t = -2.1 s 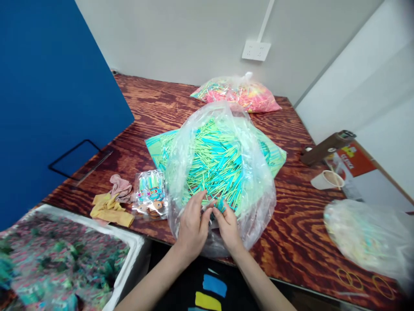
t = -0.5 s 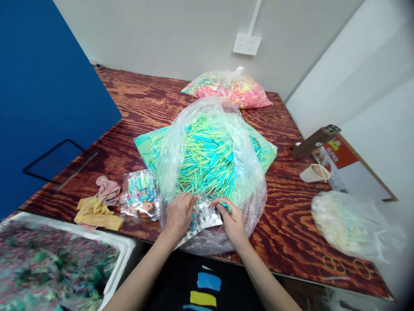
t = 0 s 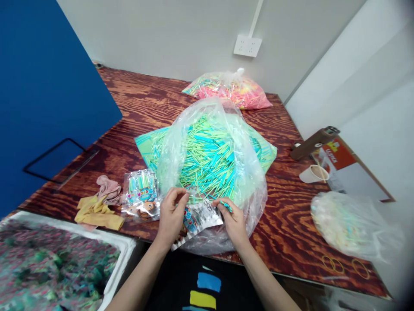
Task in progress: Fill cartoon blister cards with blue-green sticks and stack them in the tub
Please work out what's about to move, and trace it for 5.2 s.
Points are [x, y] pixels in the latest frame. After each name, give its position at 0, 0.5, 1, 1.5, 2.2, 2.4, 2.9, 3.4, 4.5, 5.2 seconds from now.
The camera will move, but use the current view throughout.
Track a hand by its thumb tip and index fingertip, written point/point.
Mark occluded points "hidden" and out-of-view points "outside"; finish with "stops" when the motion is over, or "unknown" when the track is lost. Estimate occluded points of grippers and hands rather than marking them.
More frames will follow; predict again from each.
bunch of blue-green sticks: [226, 206] [227, 205] [225, 182] [227, 186] [226, 198] [222, 201] [210, 214] [196, 225] hidden hidden
cartoon-printed clear pouch: [194, 218] [194, 217] [202, 224] [204, 228] [204, 230] [202, 230] [204, 226] [194, 235] [135, 185] [133, 188]
left hand: [188, 194]/[188, 196] [195, 197]/[193, 198] [208, 204]/[206, 204] [211, 207]/[207, 207] [211, 209]/[208, 208] [211, 208]/[207, 206] [209, 203]/[205, 202] [194, 209]/[197, 208] [164, 180]/[165, 175] [166, 185]/[169, 182]
right hand: [219, 203]/[214, 205] [219, 202]/[215, 203] [229, 172]/[227, 173] [230, 176]/[228, 178] [223, 192]/[219, 194] [217, 199]/[213, 189] [219, 204]/[214, 207] [221, 214]/[212, 204] [231, 179]/[230, 182] [226, 175]/[226, 176]

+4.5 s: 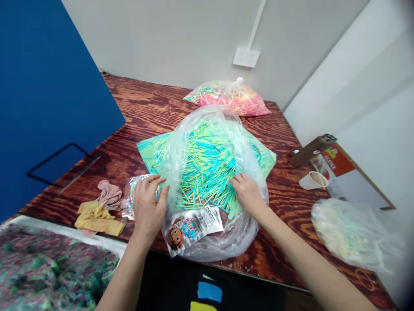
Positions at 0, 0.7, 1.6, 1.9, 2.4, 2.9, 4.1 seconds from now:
cartoon-printed clear pouch: [137, 190] [136, 193] [147, 200] stops
bunch of blue-green sticks: hidden hidden [230, 181] [223, 210] [225, 215] [227, 217] [227, 219]
cartoon-printed clear pouch: [193, 230] [193, 230] [193, 230] [193, 230] [193, 230] [201, 224] [194, 224]
left hand: [166, 186]/[166, 181] [168, 190]/[171, 188] [192, 196]/[196, 193] [210, 198]/[206, 179] [208, 207]/[213, 200] [199, 213]/[199, 213] [188, 198]/[189, 204]
right hand: [232, 185]/[231, 188] [227, 181]/[226, 182] [224, 176]/[226, 181] [217, 204]/[218, 208] [223, 214]/[220, 215] [221, 217]/[217, 216] [221, 217]/[215, 217]

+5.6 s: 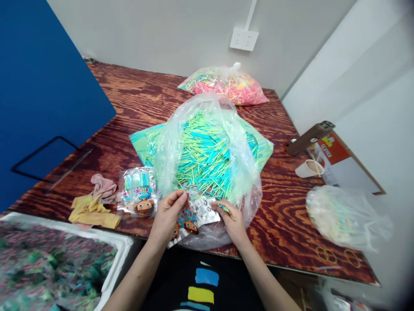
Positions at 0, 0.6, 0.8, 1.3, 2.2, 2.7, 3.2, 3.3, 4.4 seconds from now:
bunch of blue-green sticks: [223, 207] [234, 182] [222, 177] [207, 196] [197, 209] hidden hidden hidden hidden
cartoon-printed clear pouch: [191, 213] [196, 218] [196, 221] [194, 220] [181, 222] [152, 227] [110, 235] [102, 228] [136, 196]
stack of filled cartoon pouches: [136, 191] [136, 191] [136, 191] [136, 191] [136, 191] [136, 191] [136, 191] [136, 191] [144, 194]
left hand: [188, 195]/[188, 198] [202, 201]/[204, 204] [203, 199]/[205, 203] [202, 199]/[204, 197] [197, 194]/[200, 196] [177, 195]/[182, 191] [182, 216]/[175, 194] [173, 201]/[170, 206] unknown
right hand: [217, 207]/[212, 206] [231, 178]/[229, 177] [225, 165]/[222, 168] [214, 184]/[212, 170] [208, 195]/[205, 201] unknown

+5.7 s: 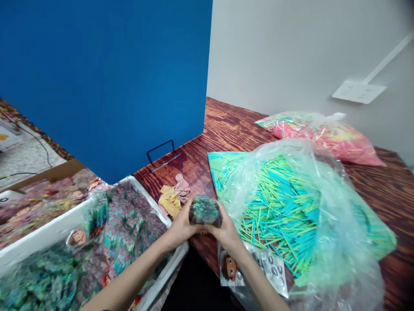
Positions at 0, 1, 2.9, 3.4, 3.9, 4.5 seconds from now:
stack of filled cartoon pouches: [205, 212] [206, 215] [95, 220] [89, 229] [88, 234] [83, 249]
left hand: [207, 223]/[200, 194] [211, 224]/[207, 207] [90, 235]/[83, 217] [105, 217]/[103, 205] [96, 261]/[94, 265] [124, 297]/[115, 299]
right hand: [205, 221]/[209, 199] [205, 224]/[206, 201] [239, 236]/[236, 228] [251, 247]/[247, 242] unknown

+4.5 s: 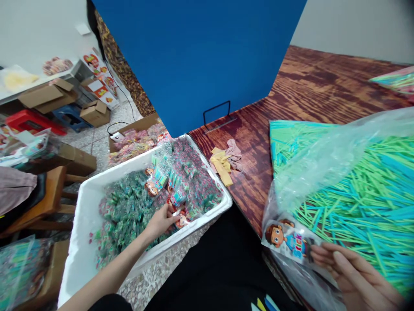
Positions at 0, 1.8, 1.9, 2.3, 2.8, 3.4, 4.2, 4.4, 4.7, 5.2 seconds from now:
right hand: [333, 254]/[326, 247] outside/[403, 293] outside/[402, 296] outside outside outside outside outside outside [400, 286]/[383, 276]

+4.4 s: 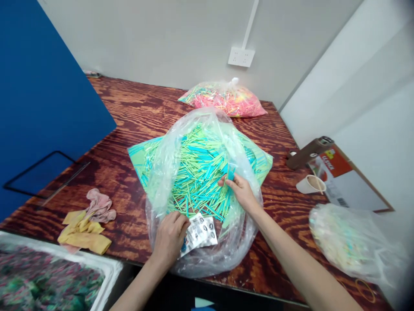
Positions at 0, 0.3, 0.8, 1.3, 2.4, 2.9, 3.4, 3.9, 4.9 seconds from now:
bunch of blue-green sticks: [230, 175] [232, 175] [224, 216] [222, 227] [221, 227] [231, 200] [207, 215] [198, 234] [130, 192]
cartoon-printed clear pouch: [193, 236] [193, 236] [191, 236] [194, 237] [188, 234] [195, 239] [198, 244] [199, 242] [129, 197]
left hand: [188, 221]/[188, 227] [188, 221]/[188, 225] [184, 219]/[188, 222] [189, 225]/[193, 226] [189, 215]/[189, 214] [198, 223]/[201, 225] [197, 226]/[199, 227] [198, 228]/[199, 225] [126, 193]/[119, 189]
right hand: [225, 180]/[222, 180] [228, 177]/[224, 178] [218, 219]/[215, 218] [217, 225]/[212, 227] [215, 225]/[211, 226] [232, 196]/[230, 195] [206, 214]/[201, 205] [204, 229]/[198, 225] [225, 202]/[226, 206]

